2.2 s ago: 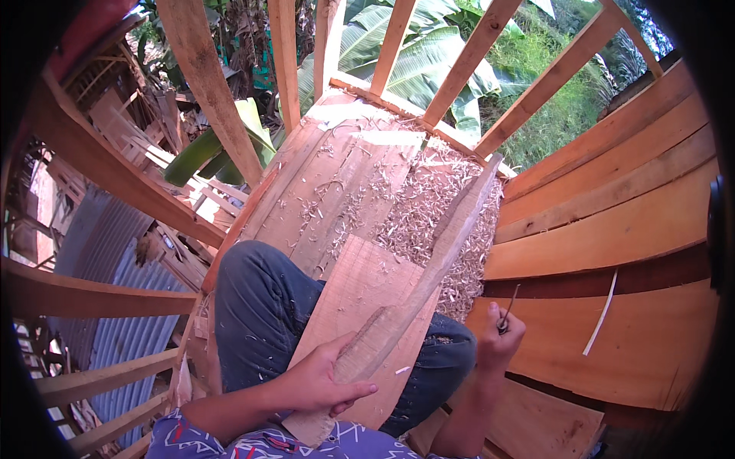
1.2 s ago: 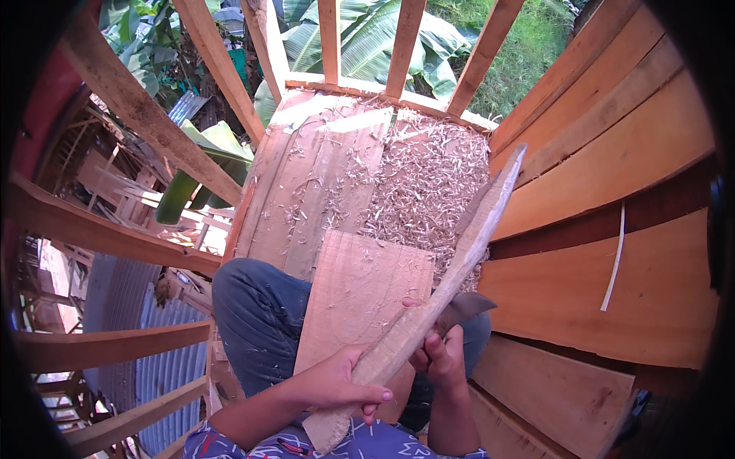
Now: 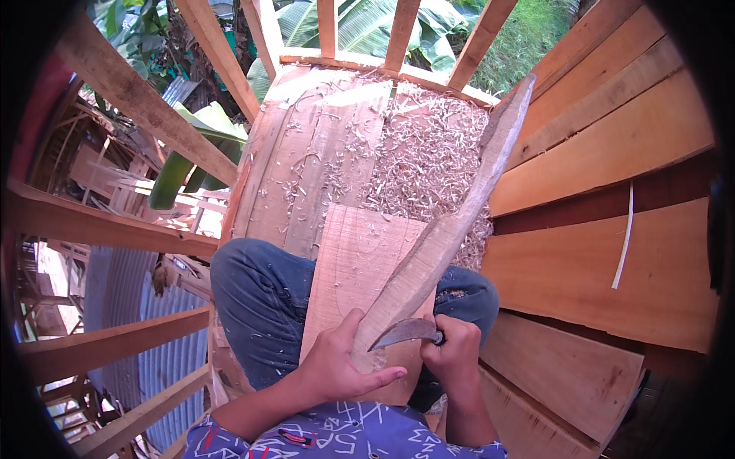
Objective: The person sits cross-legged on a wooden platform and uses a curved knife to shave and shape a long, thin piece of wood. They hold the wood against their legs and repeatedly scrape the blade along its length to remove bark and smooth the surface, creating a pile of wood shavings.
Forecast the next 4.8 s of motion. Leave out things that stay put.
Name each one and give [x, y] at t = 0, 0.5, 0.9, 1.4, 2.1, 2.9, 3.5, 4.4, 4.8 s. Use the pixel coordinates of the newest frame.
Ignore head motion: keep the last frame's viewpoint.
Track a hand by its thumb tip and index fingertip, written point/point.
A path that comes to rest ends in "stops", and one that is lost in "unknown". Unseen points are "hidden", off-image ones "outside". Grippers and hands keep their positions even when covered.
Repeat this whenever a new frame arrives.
long carved piece of wood: [450, 235] [439, 227] [469, 259] [416, 218] [444, 249] [478, 274] [436, 217] [436, 219] [426, 217]
curved knife: [416, 329] [423, 317] [495, 268] [395, 327] [501, 269] [526, 267] [416, 317] [409, 318] [490, 274]
left hand: [400, 372]/[375, 319] [405, 381]/[384, 319] [408, 393]/[393, 336] [397, 368]/[382, 306] [408, 386]/[389, 330] [419, 400]/[392, 358] [404, 354]/[368, 325] [401, 348]/[372, 324] [398, 353]/[374, 328]
right hand: [429, 320]/[438, 336] [445, 294]/[451, 315] [484, 266]/[485, 291] [412, 312]/[422, 329] [486, 276]/[489, 288] [506, 268]/[507, 286] [436, 298]/[440, 312] [428, 307]/[434, 317] [482, 277]/[486, 295]

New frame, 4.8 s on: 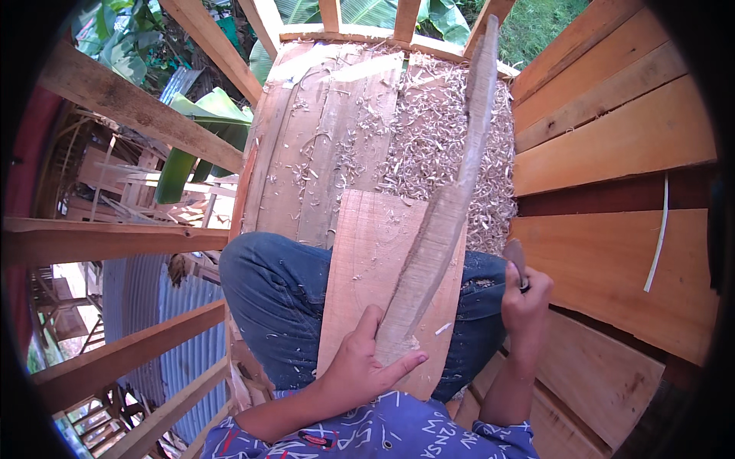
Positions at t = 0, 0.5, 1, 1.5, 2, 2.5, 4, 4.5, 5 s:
long carved piece of wood: [451, 204] [442, 197] [474, 249] [380, 221] [423, 214] [416, 216] [434, 229] [458, 218] [446, 229]
curved knife: [518, 264] [432, 309] [549, 246] [503, 343] [449, 424] [405, 439] [448, 437] [490, 336] [414, 337]
left hand: [422, 355]/[396, 327] [430, 372]/[391, 321] [431, 401]/[414, 338] [360, 378]/[351, 294] [350, 374]/[361, 289] [345, 346]/[350, 285] [365, 377]/[369, 305] [374, 380]/[377, 314] [370, 402]/[369, 334]
right hand: [509, 267]/[514, 287] [450, 287]/[461, 305] [530, 246]/[530, 272] [493, 344]/[492, 351] [438, 430]/[437, 439] [391, 443]/[393, 448] [433, 436]/[430, 443] [446, 331]/[458, 355] [441, 332]/[448, 342]

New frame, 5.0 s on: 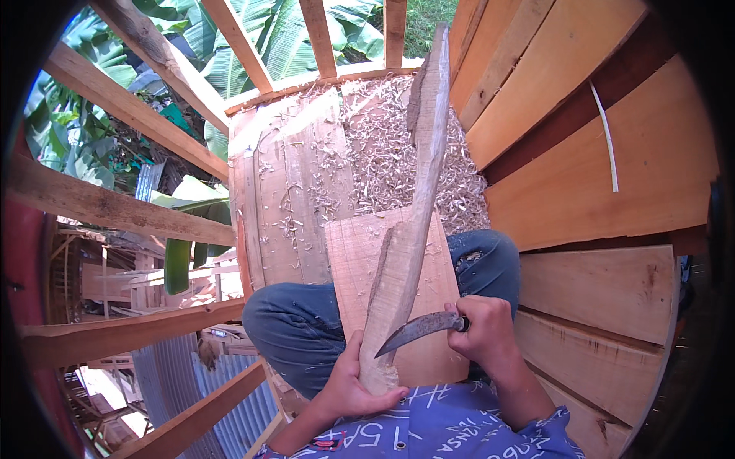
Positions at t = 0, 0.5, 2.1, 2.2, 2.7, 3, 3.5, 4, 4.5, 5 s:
long carved piece of wood: [416, 224] [402, 220] [400, 228] [400, 230] [393, 232] [453, 270] [426, 239] [455, 237] [464, 250] [420, 230]
curved knife: [430, 325] [400, 341] [404, 338] [409, 333] [416, 332] [467, 250] [436, 295] [476, 266] [484, 254] [445, 303]
left hand: [409, 392]/[388, 334] [400, 392]/[376, 326] [401, 378]/[407, 355] [404, 381]/[411, 357] [408, 382]/[417, 358] [431, 403]/[439, 381] [410, 392]/[421, 367] [402, 365]/[390, 348] [408, 389]/[430, 365] [411, 356]/[410, 339]
right hand: [451, 312]/[461, 319] [426, 330]/[433, 330] [426, 330]/[430, 328] [431, 317]/[436, 316] [442, 320]/[450, 323] [472, 267]/[476, 273] [456, 287]/[459, 289] [447, 298]/[429, 274] [439, 313]/[409, 285] [436, 307]/[438, 306]

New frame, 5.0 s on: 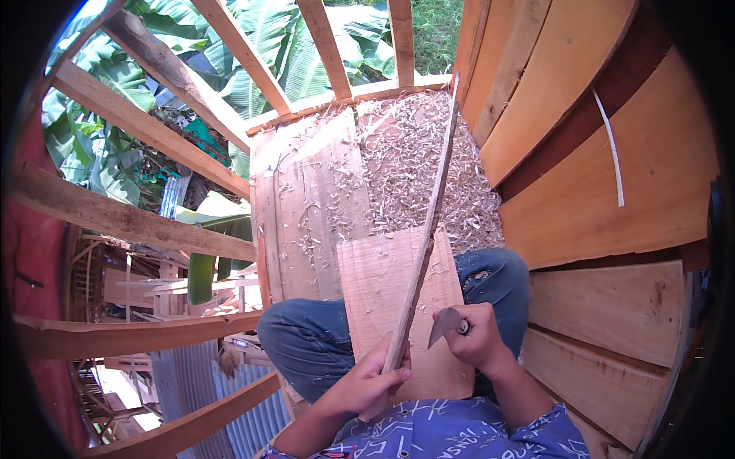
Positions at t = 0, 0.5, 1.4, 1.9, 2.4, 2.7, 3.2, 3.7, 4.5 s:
long carved piece of wood: [424, 250] [442, 247] [436, 246] [431, 245] [427, 254] [438, 257] [452, 279] [457, 281] [450, 260]
curved knife: [449, 321] [437, 309] [429, 321] [429, 317] [426, 325] [446, 289] [524, 236] [507, 237] [461, 286]
left hand: [412, 372]/[412, 356] [418, 374]/[410, 356] [400, 354]/[374, 332] [399, 355]/[380, 337] [392, 353]/[377, 341] [400, 361]/[386, 349] [406, 372]/[390, 360] [403, 373]/[384, 359] [407, 366]/[387, 351]
right hand: [439, 325]/[442, 324] [470, 291]/[477, 297] [424, 336]/[473, 323] [425, 327]/[477, 314] [427, 333]/[468, 327] [441, 300]/[484, 299] [511, 249]/[531, 272] [496, 255]/[520, 278] [476, 279]/[508, 287]

